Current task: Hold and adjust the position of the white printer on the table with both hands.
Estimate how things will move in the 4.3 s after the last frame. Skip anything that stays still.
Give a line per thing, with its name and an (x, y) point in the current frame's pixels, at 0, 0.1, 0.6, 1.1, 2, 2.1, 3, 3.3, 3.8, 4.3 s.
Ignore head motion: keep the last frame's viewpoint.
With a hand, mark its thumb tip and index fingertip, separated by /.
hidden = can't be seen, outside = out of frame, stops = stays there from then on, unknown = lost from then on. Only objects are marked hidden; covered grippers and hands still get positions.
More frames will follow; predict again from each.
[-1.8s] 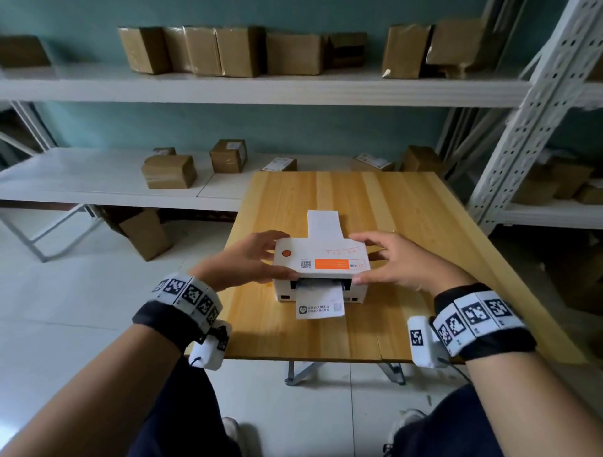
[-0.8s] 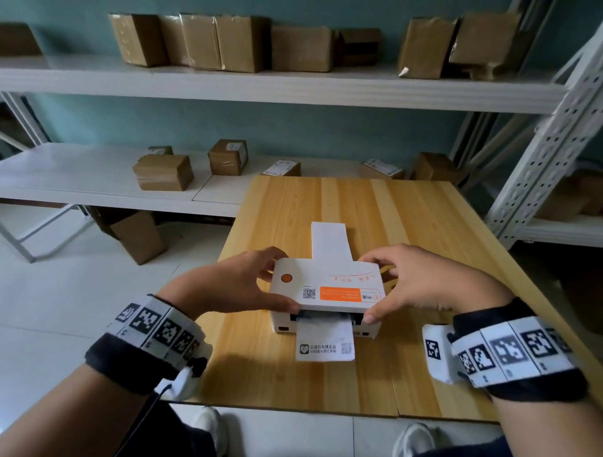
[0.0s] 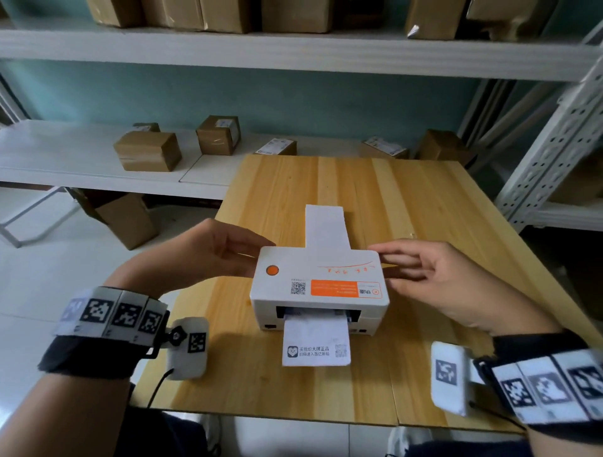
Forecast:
right hand: (384, 285)/(365, 248) (383, 285)/(362, 250) (383, 274)/(364, 251) (382, 275)/(362, 253) (384, 275)/(366, 252) (383, 275)/(365, 253) (383, 277)/(368, 257) (381, 277)/(371, 260) (381, 278)/(368, 262) (380, 279)/(367, 264)

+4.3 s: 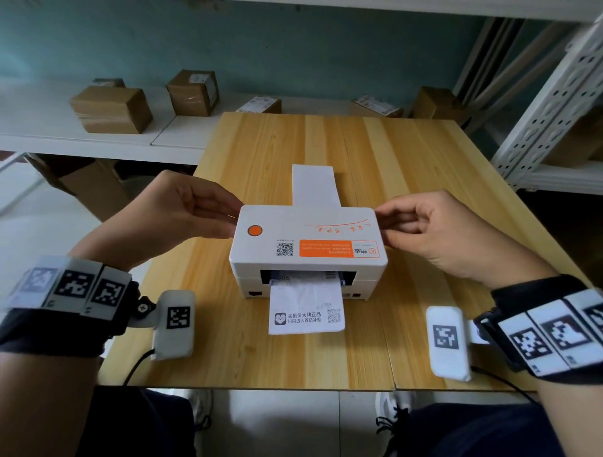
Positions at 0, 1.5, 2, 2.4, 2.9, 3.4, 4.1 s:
left hand: (234, 229)/(244, 212) (238, 230)/(256, 210) (234, 233)/(256, 212) (232, 232)/(253, 220) (236, 225)/(257, 216) stops
right hand: (375, 238)/(362, 220) (376, 231)/(352, 216) (376, 232)/(350, 215) (378, 233)/(352, 216) (378, 227)/(354, 213) (383, 225)/(358, 212) (384, 238)/(367, 216)

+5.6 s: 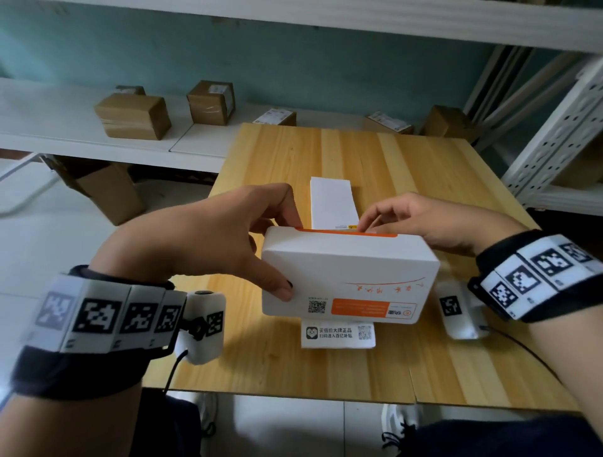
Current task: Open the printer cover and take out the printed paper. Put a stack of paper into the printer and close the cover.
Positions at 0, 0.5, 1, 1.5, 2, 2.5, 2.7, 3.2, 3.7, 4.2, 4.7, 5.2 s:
printed shipping label: (337, 331) (335, 329) (332, 221) (411, 203) (461, 297) (470, 294) (460, 296) stops
blank white label paper: (333, 203) (333, 203) (333, 203) (333, 203) (333, 203) (333, 203) (333, 203) (333, 203) (330, 203) (333, 197) (342, 194) (335, 193)
left hand: (290, 301)/(299, 240) (289, 296)/(297, 238) (288, 292)/(296, 237) (287, 288)/(293, 237) (289, 284)/(296, 236) (291, 284)/(297, 237) (291, 284)/(299, 236) (290, 284)/(299, 234) (290, 290)/(301, 233) (293, 289)/(302, 232) (291, 295)/(298, 236) (313, 284)/(318, 226)
right hand: (363, 235)/(356, 234) (343, 259)/(324, 248) (355, 225)/(351, 226) (438, 182)/(438, 179) (439, 278)/(438, 253) (440, 284)/(440, 232) (449, 274)/(453, 231) (398, 206)/(401, 199) (341, 237)/(340, 211) (355, 209)/(349, 208) (385, 205)/(364, 211) (400, 184)/(350, 236)

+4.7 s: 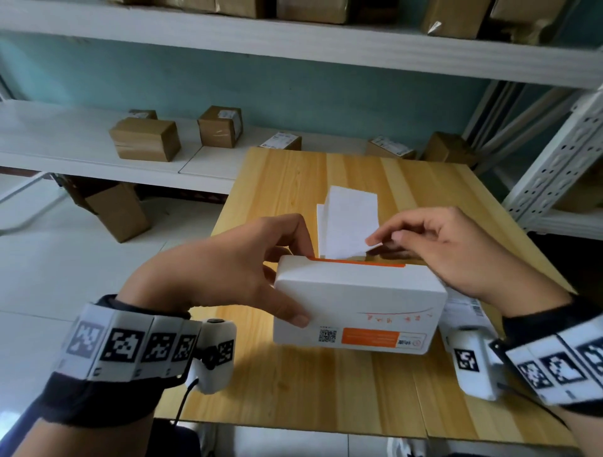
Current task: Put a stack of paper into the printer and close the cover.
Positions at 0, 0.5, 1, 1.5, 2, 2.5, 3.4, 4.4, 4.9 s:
blank white label paper: (351, 222) (347, 224) (356, 226) (360, 227) (355, 231) (356, 236) (343, 241) (357, 244) (355, 244)
left hand: (304, 325)/(311, 267) (326, 316)/(329, 256) (323, 315)/(337, 263) (327, 317)/(337, 262) (329, 314)/(339, 274) (334, 315)/(347, 273) (341, 301)/(346, 274) (341, 297)/(350, 259) (342, 296)/(349, 267)
right hand: (393, 235)/(373, 240) (409, 217)/(360, 265) (407, 220)/(365, 267) (406, 221)/(365, 265) (397, 235)/(367, 270) (395, 254)/(366, 270) (395, 253)/(362, 262) (394, 251)/(369, 273) (397, 249)/(368, 252)

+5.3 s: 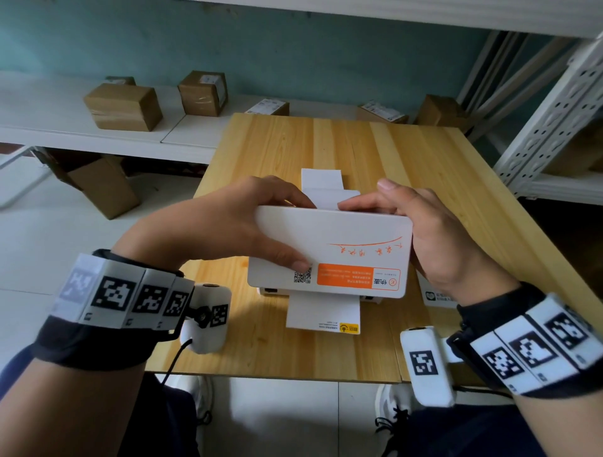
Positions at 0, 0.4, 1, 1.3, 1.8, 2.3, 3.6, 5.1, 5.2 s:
left hand: (322, 277)/(323, 216) (286, 299)/(309, 215) (292, 288)/(304, 213) (290, 287)/(304, 215) (289, 289)/(306, 213) (287, 287)/(305, 212) (291, 287)/(310, 214) (291, 282)/(290, 189) (293, 280)/(290, 189)
right hand: (385, 182)/(343, 207) (378, 183)/(341, 205) (380, 184)/(345, 210) (382, 182)/(343, 211) (381, 183)/(345, 215) (388, 181)/(348, 206) (362, 202)/(344, 205) (362, 203)/(360, 178) (362, 204)/(356, 178)

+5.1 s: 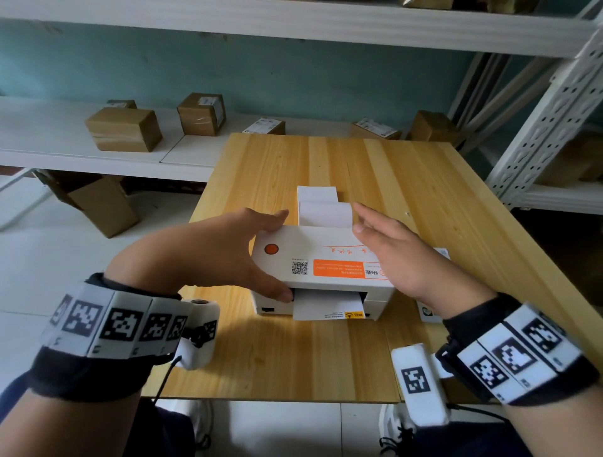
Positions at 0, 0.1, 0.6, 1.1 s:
left hand: (288, 302)/(286, 209) (289, 300)/(285, 208) (288, 294)/(283, 206) (317, 284)/(284, 204)
right hand: (356, 221)/(354, 196) (356, 222)/(350, 196) (352, 220)/(332, 205) (356, 227)/(347, 224)

